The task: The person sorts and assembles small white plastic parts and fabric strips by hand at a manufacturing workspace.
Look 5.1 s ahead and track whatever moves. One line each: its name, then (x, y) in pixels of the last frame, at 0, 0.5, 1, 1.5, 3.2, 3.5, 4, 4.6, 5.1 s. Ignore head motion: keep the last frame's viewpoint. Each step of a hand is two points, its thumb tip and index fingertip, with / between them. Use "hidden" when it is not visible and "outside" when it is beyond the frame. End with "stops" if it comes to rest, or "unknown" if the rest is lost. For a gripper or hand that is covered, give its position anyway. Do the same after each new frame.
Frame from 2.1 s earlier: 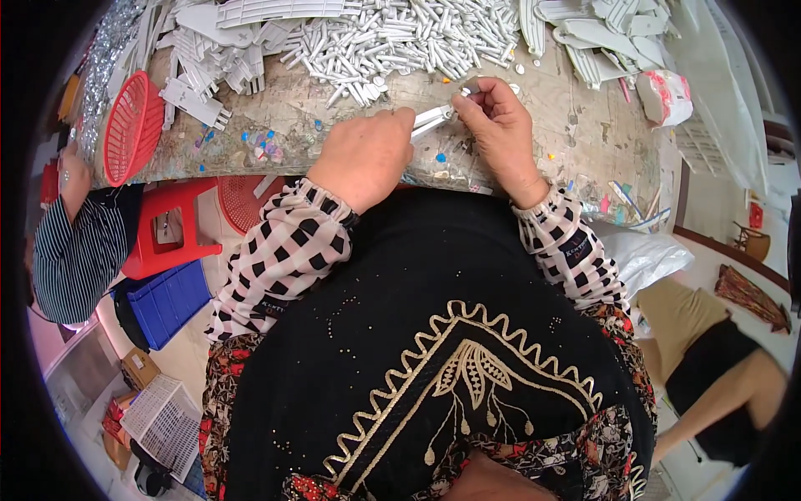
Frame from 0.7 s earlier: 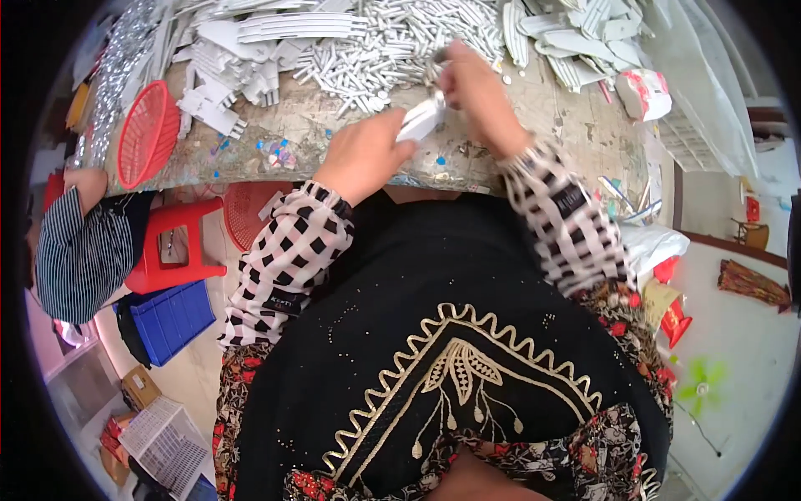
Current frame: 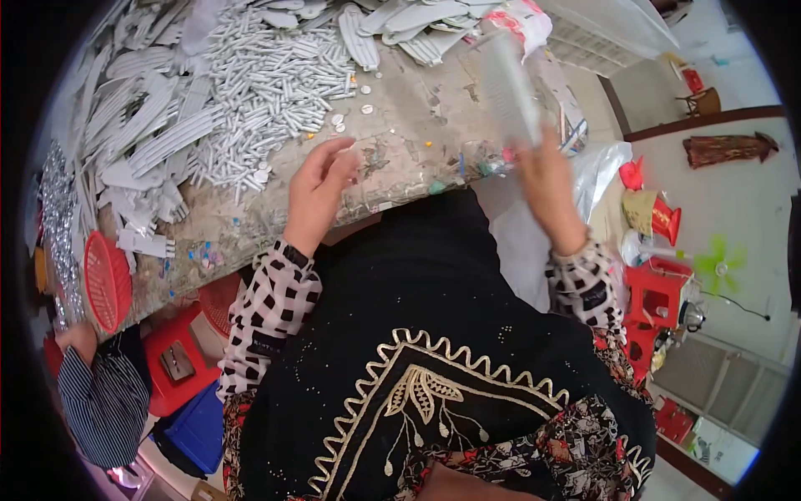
white plastic hinged assembly: (511, 90) (605, 62) (522, 73) (580, 76) hidden hidden hidden hidden hidden
white oval plastic cover: hidden hidden hidden hidden (322, 127) (276, 216) (242, 250) (232, 248) (241, 221)
white pronged plastic plate: (169, 140) (169, 140) (169, 140) (169, 140) (169, 140) (169, 140) (169, 140) (163, 151) (266, 202)
left hand: (350, 159)/(352, 142) (348, 180)/(348, 167) (340, 173)/(343, 167) (345, 176)/(347, 169) (330, 162)/(326, 143) (243, 192)/(257, 167) (190, 241)/(223, 202) (188, 235)/(212, 202) (183, 211)/(218, 173)
right hand: (516, 142)/(534, 125) (594, 106)/(603, 106) (532, 118)/(535, 107) (549, 131)/(563, 115) (352, 109)/(331, 96) (280, 181)/(277, 177) (225, 145)/(217, 149) (196, 142)/(180, 126) (257, 183)/(258, 187)

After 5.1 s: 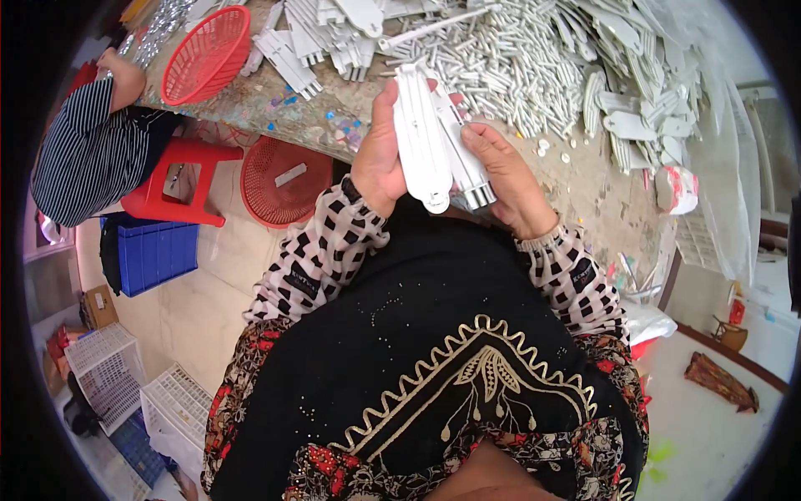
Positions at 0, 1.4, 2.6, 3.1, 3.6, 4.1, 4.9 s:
white oval plastic cover: (422, 140) (558, 195) (531, 185) (524, 180) (540, 194) (493, 225) (399, 160)
white pronged plastic plate: (461, 150) (462, 160) (501, 193) (501, 189) (533, 185) (494, 213) (396, 149)
left hand: (385, 79)/(435, 85) (447, 98)/(477, 107) (515, 171)/(524, 125) (518, 158)/(523, 121) (528, 203)/(551, 147) (485, 242)/(489, 207) (385, 176)/(385, 147)
right hand: (467, 129)/(457, 130) (570, 207)/(582, 187) (510, 234)/(539, 173) (505, 233)/(530, 168) (552, 208)/(565, 178) (521, 226)/(526, 210) (439, 129)/(436, 116)

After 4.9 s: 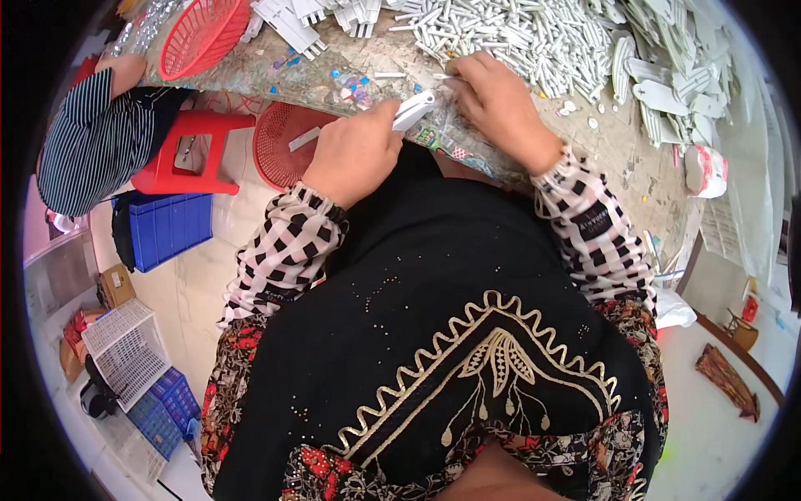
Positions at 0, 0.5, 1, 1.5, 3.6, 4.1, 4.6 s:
white oval plastic cover: (411, 116) (415, 116) (424, 120) (432, 125) (670, 246) (661, 223) hidden
white pronged plastic plate: (408, 105) (413, 107) (422, 111) (430, 116) (678, 256) hidden hidden
left hand: (395, 134)/(395, 104) (393, 132)/(395, 108) (395, 126)/(393, 113) (408, 140)/(413, 114) (540, 153)/(548, 142) (534, 151)/(539, 145) (534, 150)/(539, 144)
right hand: (455, 83)/(451, 70) (450, 117)/(446, 106) (430, 114)/(431, 106) (407, 52)/(418, 58) (658, 274)/(659, 279) (657, 258)/(649, 250) (786, 200)/(765, 164)

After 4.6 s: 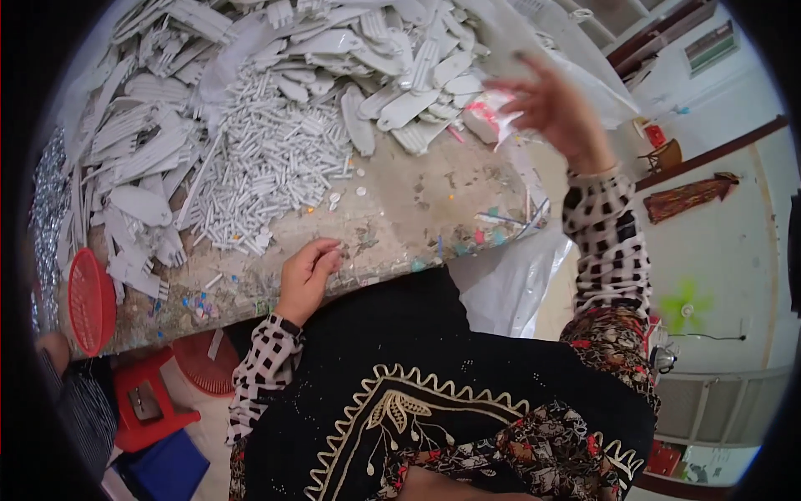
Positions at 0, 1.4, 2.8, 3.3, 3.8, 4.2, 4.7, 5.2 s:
white oval plastic cover: hidden (325, 208) (390, 209) (352, 249) (342, 269) (348, 255) (331, 258) (331, 266)
white pronged plastic plate: (200, 182) (200, 182) (235, 222) (310, 264) (302, 273) (285, 270) (310, 285) (314, 289)
left hand: (333, 254)/(336, 244) (291, 226)/(303, 219) (187, 253)/(185, 233) (262, 250)/(255, 211) (232, 234)/(274, 201) (227, 233)/(266, 192) (280, 264)/(302, 205) (292, 270)/(296, 210)
right hand: (543, 63)/(508, 62) (381, 194)/(371, 186) (388, 217)/(367, 197) (358, 255)/(325, 246) (348, 293)/(317, 262) (347, 277)/(330, 227) (344, 299)/(321, 247) (350, 312)/(320, 269)

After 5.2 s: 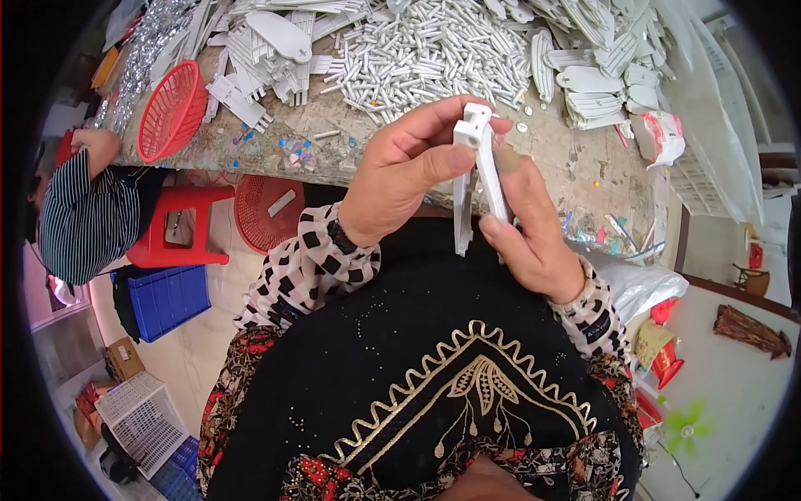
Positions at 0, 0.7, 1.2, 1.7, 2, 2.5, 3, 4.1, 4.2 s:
white oval plastic cover: (491, 173) (474, 149) (474, 192) (468, 193) (468, 204) (462, 202) (464, 182) (424, 149) (425, 149)
white pronged plastic plate: (463, 185) (457, 146) (461, 178) (456, 182) (453, 193) (452, 189) (452, 162) (411, 139) (412, 139)
left hand: (462, 149)/(483, 99) (482, 166)/(472, 78) (486, 196)/(484, 129) (472, 211)/(475, 193) (473, 223)/(474, 197) (464, 228)/(474, 209) (468, 199)/(474, 179) (422, 172)/(424, 151) (420, 175)/(421, 152)
right hand: (481, 230)/(480, 169) (508, 150)/(517, 101) (498, 183)/(500, 163) (486, 194)/(490, 170) (483, 198)/(493, 180) (473, 203)/(479, 177) (478, 165)/(481, 138) (494, 100)/(501, 91) (495, 99)/(501, 90)

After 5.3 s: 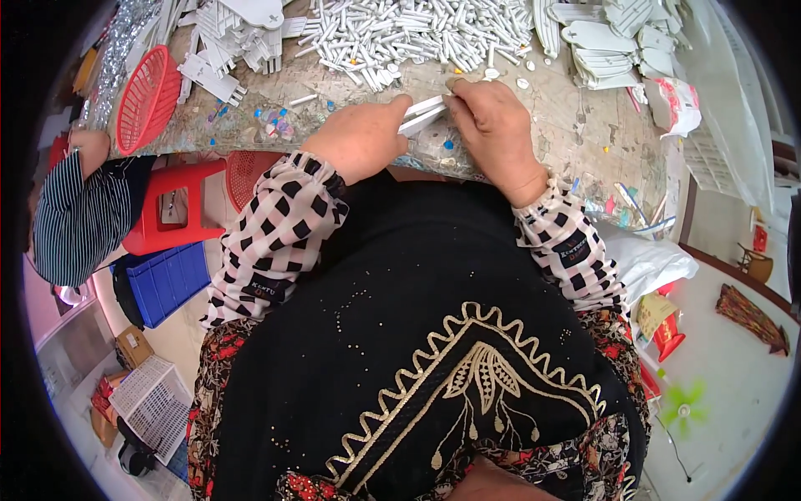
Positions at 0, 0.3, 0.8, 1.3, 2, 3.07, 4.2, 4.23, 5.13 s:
white oval plastic cover: (423, 121) (424, 120) (427, 123) (417, 120) (394, 136) (369, 121) (569, 132) (581, 142) (700, 209)
white pronged plastic plate: (421, 108) (421, 109) (424, 112) (405, 108) (376, 134) (358, 115) hidden hidden hidden
left hand: (397, 139)/(399, 111) (397, 141)/(401, 111) (399, 143)/(408, 111) (400, 147)/(411, 114) (406, 158)/(413, 124) (356, 145)/(350, 116) (572, 113)/(565, 100) (569, 116)/(563, 103) (520, 152)/(525, 145)
right hand: (454, 100)/(458, 86) (458, 82)/(462, 74) (418, 50)/(428, 55) (505, 37)/(485, 51) (467, 157)/(471, 127) (491, 150)/(494, 144) (555, 195)/(545, 176) (564, 200)/(556, 181) (663, 242)/(668, 242)

